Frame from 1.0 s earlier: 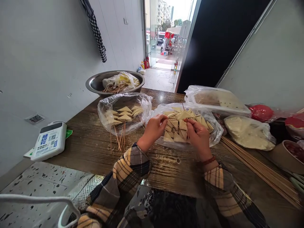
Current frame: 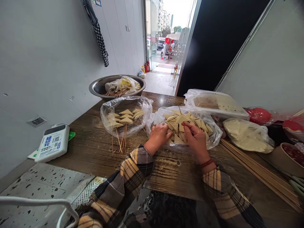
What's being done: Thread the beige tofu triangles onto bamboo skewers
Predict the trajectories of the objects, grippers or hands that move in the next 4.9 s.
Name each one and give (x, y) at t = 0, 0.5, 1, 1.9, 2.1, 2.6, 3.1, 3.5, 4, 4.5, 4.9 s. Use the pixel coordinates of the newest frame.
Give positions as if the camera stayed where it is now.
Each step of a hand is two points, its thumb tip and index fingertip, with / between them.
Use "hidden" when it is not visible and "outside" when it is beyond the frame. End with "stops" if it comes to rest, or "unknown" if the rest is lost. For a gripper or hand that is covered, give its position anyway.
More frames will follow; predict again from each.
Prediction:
bamboo skewer: (182, 118) (183, 118) (179, 118) (170, 133) stops
beige tofu triangle: (182, 120) (183, 119) (179, 121) (169, 131) stops
beige tofu triangle: hidden (166, 122) (165, 120) (156, 115) (155, 115) (156, 115) (157, 114) (159, 115) (163, 117) stops
left hand: (172, 134)/(168, 132) (170, 125)/(170, 121) (169, 123)/(166, 120) (155, 114)/(155, 111) (154, 114)/(154, 109) (155, 115)/(155, 110) (156, 114)/(156, 110) (158, 114)/(158, 110) (162, 116)/(161, 113) (161, 114)/(165, 115) (162, 115)/(167, 117)
right hand: (185, 127)/(181, 124) (186, 127)/(182, 124) (183, 129)/(179, 126) (174, 137)/(170, 136) stops

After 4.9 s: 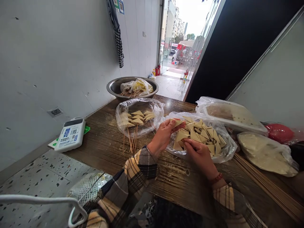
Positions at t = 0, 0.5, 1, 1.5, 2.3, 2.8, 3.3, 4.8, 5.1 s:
bamboo skewer: (182, 137) (182, 135) (180, 135) (181, 132) (195, 129) (193, 128) (196, 129) (188, 133) (185, 136)
beige tofu triangle: (181, 136) (182, 135) (179, 131) (183, 135) (196, 129) (193, 130) (197, 129) (189, 134) (185, 136)
beige tofu triangle: (179, 124) (182, 127) (177, 124) (182, 128) (194, 121) (192, 122) (195, 121) (185, 126) (180, 129)
left hand: (177, 120)/(181, 122) (182, 123)/(186, 125) (178, 120)/(181, 123) (184, 124)/(188, 126) (186, 145)/(193, 144) (189, 151)/(192, 149) (188, 146)/(192, 146) (177, 122)/(176, 119) (177, 121)/(177, 116)
right hand: (185, 143)/(181, 141) (186, 142)/(181, 139) (184, 142)/(179, 141) (185, 141)/(180, 142) (198, 135)/(193, 134) (197, 136)/(191, 135) (199, 135)/(193, 135) (192, 140)/(187, 140) (189, 142)/(184, 142)

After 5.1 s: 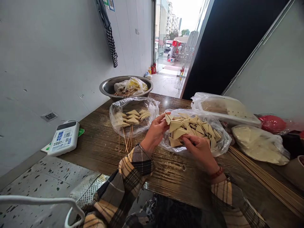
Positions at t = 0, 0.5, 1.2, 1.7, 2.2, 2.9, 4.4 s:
beige tofu triangle: (168, 118) (168, 118) (162, 115) (162, 115) (161, 115) (164, 115) (167, 117)
left hand: (170, 118)/(171, 114) (168, 118)/(170, 113) (161, 115)/(161, 110) (162, 115)/(161, 111) (161, 115)/(161, 111) (164, 115)/(163, 110) (166, 116)/(166, 113)

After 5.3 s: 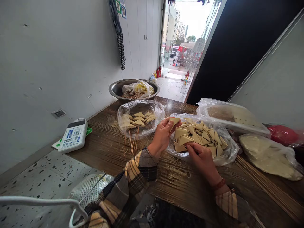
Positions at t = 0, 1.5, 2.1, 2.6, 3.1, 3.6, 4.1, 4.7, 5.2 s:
bamboo skewer: (184, 141) (182, 138) (190, 122) (152, 119) (155, 119) (155, 119) (155, 119) hidden hidden
beige tofu triangle: (184, 140) (182, 137) (190, 119) (151, 117) (153, 117) stops
beige tofu triangle: (181, 133) (177, 130) (187, 112) (149, 114) (152, 114) stops
beige tofu triangle: (174, 122) (173, 121) (184, 106) (148, 112) (151, 111) stops
left hand: (175, 120)/(176, 120) (178, 121)/(182, 122) (185, 134)/(186, 131) unknown
right hand: (187, 146)/(183, 147) (187, 146)/(182, 144) (193, 130)/(190, 129) (156, 121)/(156, 126) (173, 123)/(174, 128) (218, 169)/(214, 166) (251, 176)/(252, 164) (248, 175)/(243, 173) (262, 173)/(257, 168)

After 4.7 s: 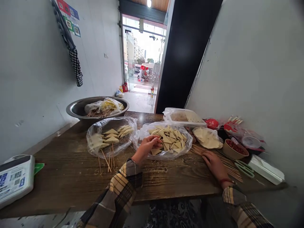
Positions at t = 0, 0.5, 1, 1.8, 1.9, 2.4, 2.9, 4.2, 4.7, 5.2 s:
bamboo skewer: hidden hidden (181, 158) (182, 154) (182, 154) (177, 135) (181, 139) (162, 142) (160, 142) (159, 142)
left hand: (160, 138)/(160, 138) (160, 138)/(159, 138) (160, 137)/(160, 138) (162, 137)/(163, 138) (162, 138)/(163, 138) (159, 136)/(161, 136) (159, 141)/(160, 141) (154, 133)/(152, 133) (153, 134)/(153, 131) (152, 135)/(154, 130)
right hand: (203, 156)/(201, 156) (208, 151)/(206, 149) (184, 160)/(178, 160) (186, 157)/(182, 156) (186, 157)/(182, 156) (180, 141)/(178, 140) (179, 133)/(178, 134) (167, 146)/(162, 144) (164, 149)/(159, 143) (164, 149)/(158, 143)

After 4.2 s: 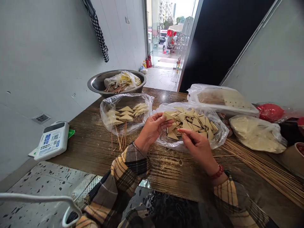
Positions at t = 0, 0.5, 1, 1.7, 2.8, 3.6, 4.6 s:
beige tofu triangle: (169, 117) (169, 117) (170, 118) (171, 119) (173, 121) (176, 123) (176, 123)
left hand: (168, 116)/(166, 115) (167, 117)/(167, 113) (166, 118)/(169, 112) (167, 118)/(170, 113) (173, 118)/(176, 115) (175, 120)/(180, 123) (173, 119)/(179, 122)
right hand: (183, 136)/(177, 131) (179, 138)/(173, 129) stops

